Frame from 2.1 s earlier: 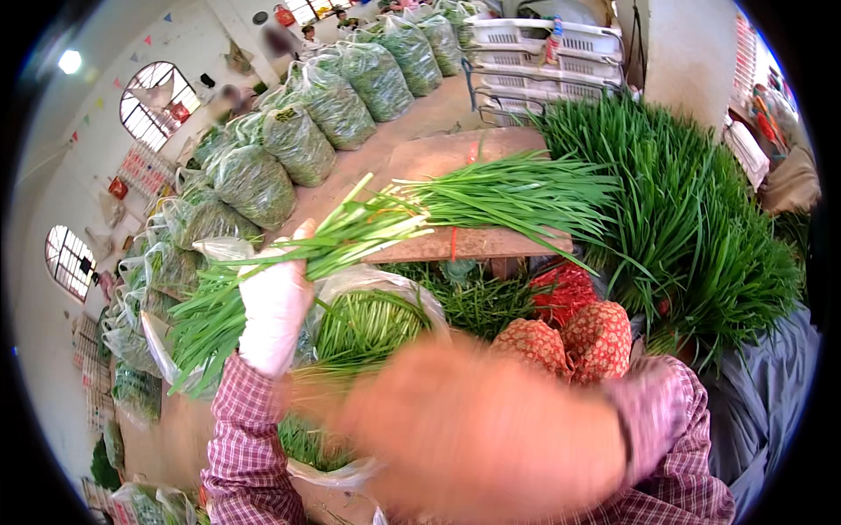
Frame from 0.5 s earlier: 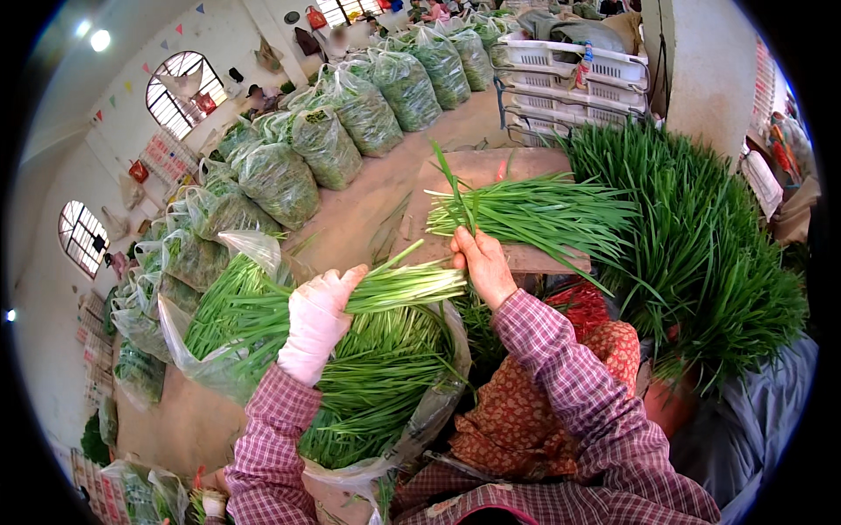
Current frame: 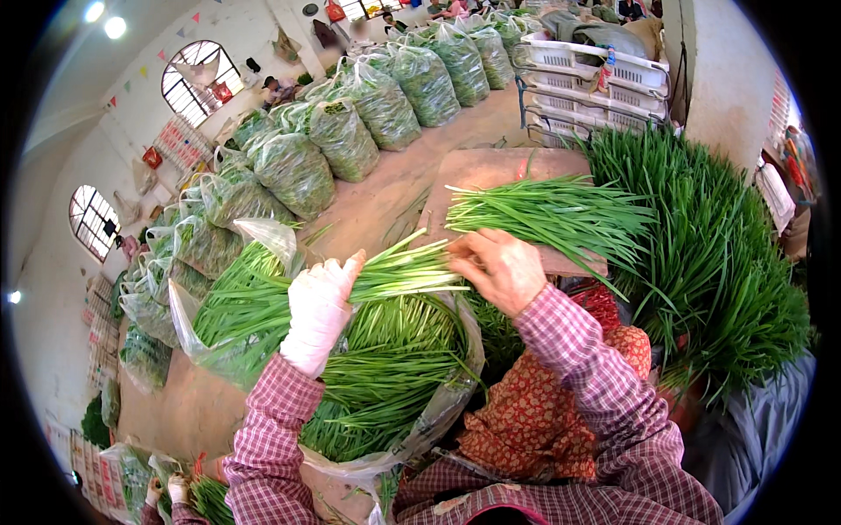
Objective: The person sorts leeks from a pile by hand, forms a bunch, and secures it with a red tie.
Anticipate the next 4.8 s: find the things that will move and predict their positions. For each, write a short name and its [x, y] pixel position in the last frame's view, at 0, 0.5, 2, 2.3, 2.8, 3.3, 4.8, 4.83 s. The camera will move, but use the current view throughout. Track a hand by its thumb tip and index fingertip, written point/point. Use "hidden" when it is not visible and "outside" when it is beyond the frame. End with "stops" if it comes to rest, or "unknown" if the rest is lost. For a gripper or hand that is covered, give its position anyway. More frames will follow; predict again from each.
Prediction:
bunch of green leeks: [339, 289] [298, 285] [370, 278] [378, 277] [331, 290] [383, 295] [395, 292] [400, 294]
left hand: [336, 290]/[357, 254] [305, 284]/[318, 243] [377, 301]/[398, 275] [396, 299]/[408, 276] [347, 308]/[366, 285] [392, 322]/[417, 297] [398, 244]/[392, 187] [391, 239]/[382, 184]
right hand: [450, 272]/[459, 252] [528, 243]/[534, 245] [429, 227]/[445, 182] [421, 221]/[438, 222] [588, 173]/[583, 181] [421, 257]/[433, 189] [312, 193]/[317, 155] [311, 199]/[324, 139]

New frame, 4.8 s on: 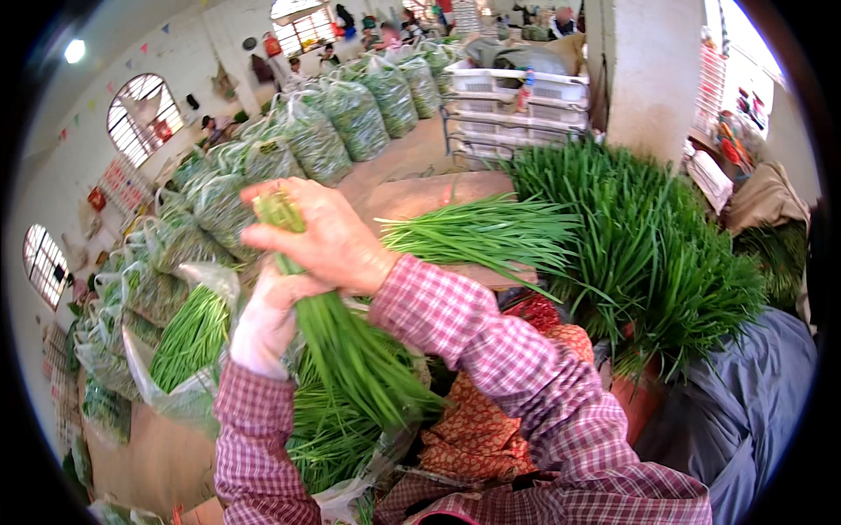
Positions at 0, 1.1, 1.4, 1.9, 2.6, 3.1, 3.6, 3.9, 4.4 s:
bunch of green leeks: [328, 315] [473, 207] [463, 216] [462, 220] [458, 235] [477, 235] stops
bunch of green leeks: hidden hidden hidden hidden hidden [314, 396] [319, 419] [322, 416] [329, 385]
left hand: [322, 272]/[312, 223] [369, 229]/[365, 223] [397, 234]/[393, 236] [401, 229]/[396, 231] [417, 328]/[412, 313] [335, 419]/[330, 412] [281, 414]/[279, 413] [294, 410]/[285, 400] [288, 373]/[282, 362]
right hand: [251, 241]/[259, 186] [463, 211]/[455, 184] [452, 224]/[448, 198] [450, 226]/[447, 200] [439, 253]/[442, 212] [399, 257]/[398, 223] [293, 418]/[284, 385] [306, 419]/[282, 384] [308, 383]/[290, 336]

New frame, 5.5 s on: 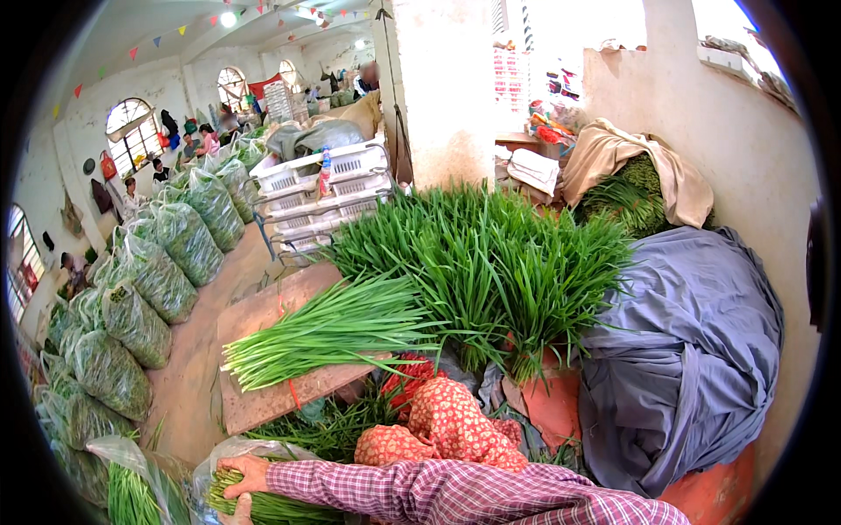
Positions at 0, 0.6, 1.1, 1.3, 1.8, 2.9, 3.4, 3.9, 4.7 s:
bunch of green leeks: [269, 503] [266, 503] [267, 506] [268, 508] [262, 510] [236, 411] [233, 403] [191, 464] [194, 487]
left hand: [245, 496]/[222, 483] [237, 495]/[221, 484] [228, 499]/[225, 490] [226, 500]/[224, 490] [223, 509]/[220, 499] outside/[177, 516] [245, 451]/[196, 421] [183, 483]/[169, 432] [183, 508]/[167, 456]
right hand: [228, 493]/[220, 470] [227, 493]/[216, 471] [228, 492]/[219, 465] [228, 492]/[219, 466] [222, 451]/[222, 428] [215, 315]/[219, 315] [224, 338]/[223, 341] [239, 417]/[223, 372] [276, 377]/[282, 370]

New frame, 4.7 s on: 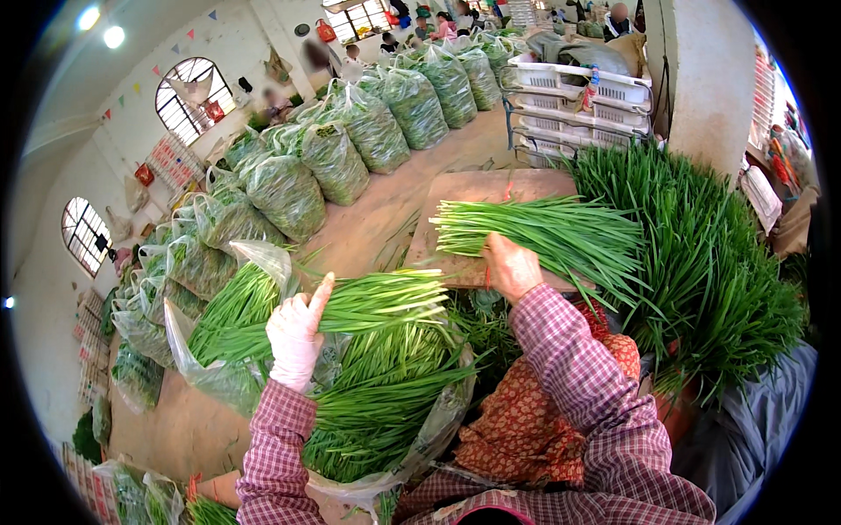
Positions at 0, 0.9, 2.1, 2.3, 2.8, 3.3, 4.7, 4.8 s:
bunch of green leeks: [328, 312] [341, 323] [329, 304] [351, 302] [350, 319] [334, 317] [337, 319] [342, 320]
left hand: [305, 326]/[328, 275] [324, 328]/[353, 279] [343, 340]/[343, 326] [363, 342]/[362, 323] [361, 347]/[358, 333] [347, 351]/[325, 325] [340, 339]/[325, 307] [341, 339]/[329, 301]
right hand: [484, 251]/[494, 247] [422, 261]/[422, 262] [468, 272]/[474, 261] [420, 292]/[438, 242] [443, 271]/[441, 289] [458, 314]/[469, 288] [465, 288]/[471, 276] [454, 278]/[456, 270]

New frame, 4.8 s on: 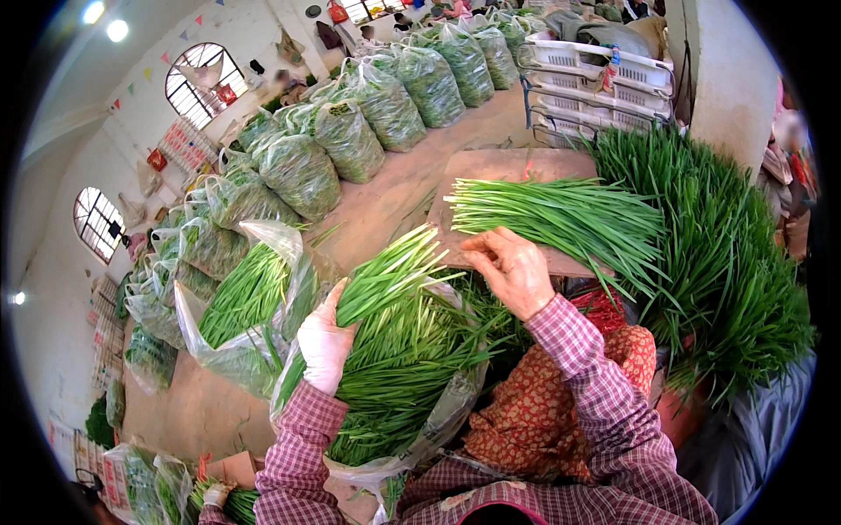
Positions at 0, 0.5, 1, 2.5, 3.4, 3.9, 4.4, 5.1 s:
bunch of green leeks: [355, 299] [367, 297] [353, 298] [374, 300] [404, 312] [387, 314] [381, 305] [382, 278]
left hand: [353, 319]/[342, 280] [352, 324]/[353, 270] [350, 319]/[337, 272] [392, 322]/[373, 295] [352, 281]/[358, 249] [361, 252]/[370, 241] [360, 236]/[365, 227] [354, 194]/[362, 183]
right hand: [471, 260]/[473, 251] [441, 265]/[450, 258] [491, 268]/[503, 257] [434, 285]/[466, 230] [387, 319]/[383, 297] [393, 310]/[399, 273] [400, 231]/[406, 228] [396, 255]/[398, 243]

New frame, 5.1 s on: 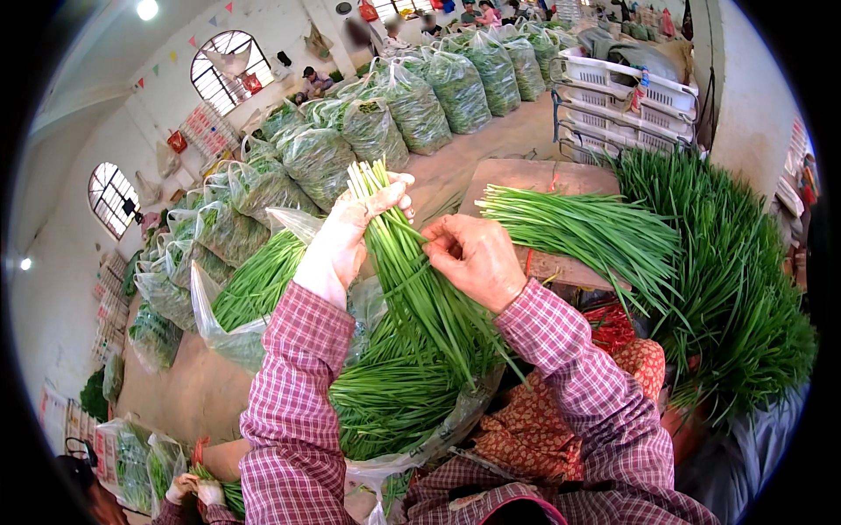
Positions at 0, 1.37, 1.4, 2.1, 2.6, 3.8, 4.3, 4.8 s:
bunch of green leeks: [418, 273] [392, 254] [391, 254] [392, 263] [406, 265] [413, 287] [422, 259] [373, 230]
left hand: [398, 188]/[405, 179] [324, 172]/[336, 160] [326, 174]/[337, 161] [332, 192]/[342, 178] [367, 190]/[368, 182] [404, 213]/[410, 206] [389, 161]/[400, 155] [268, 173]/[279, 163]
right hand: [432, 251]/[435, 240] [424, 233]/[422, 225] [423, 233]/[420, 225] [411, 259]/[429, 233] [441, 228]/[451, 220] [552, 199]/[558, 193] [432, 241]/[436, 229] [536, 255]/[544, 253]

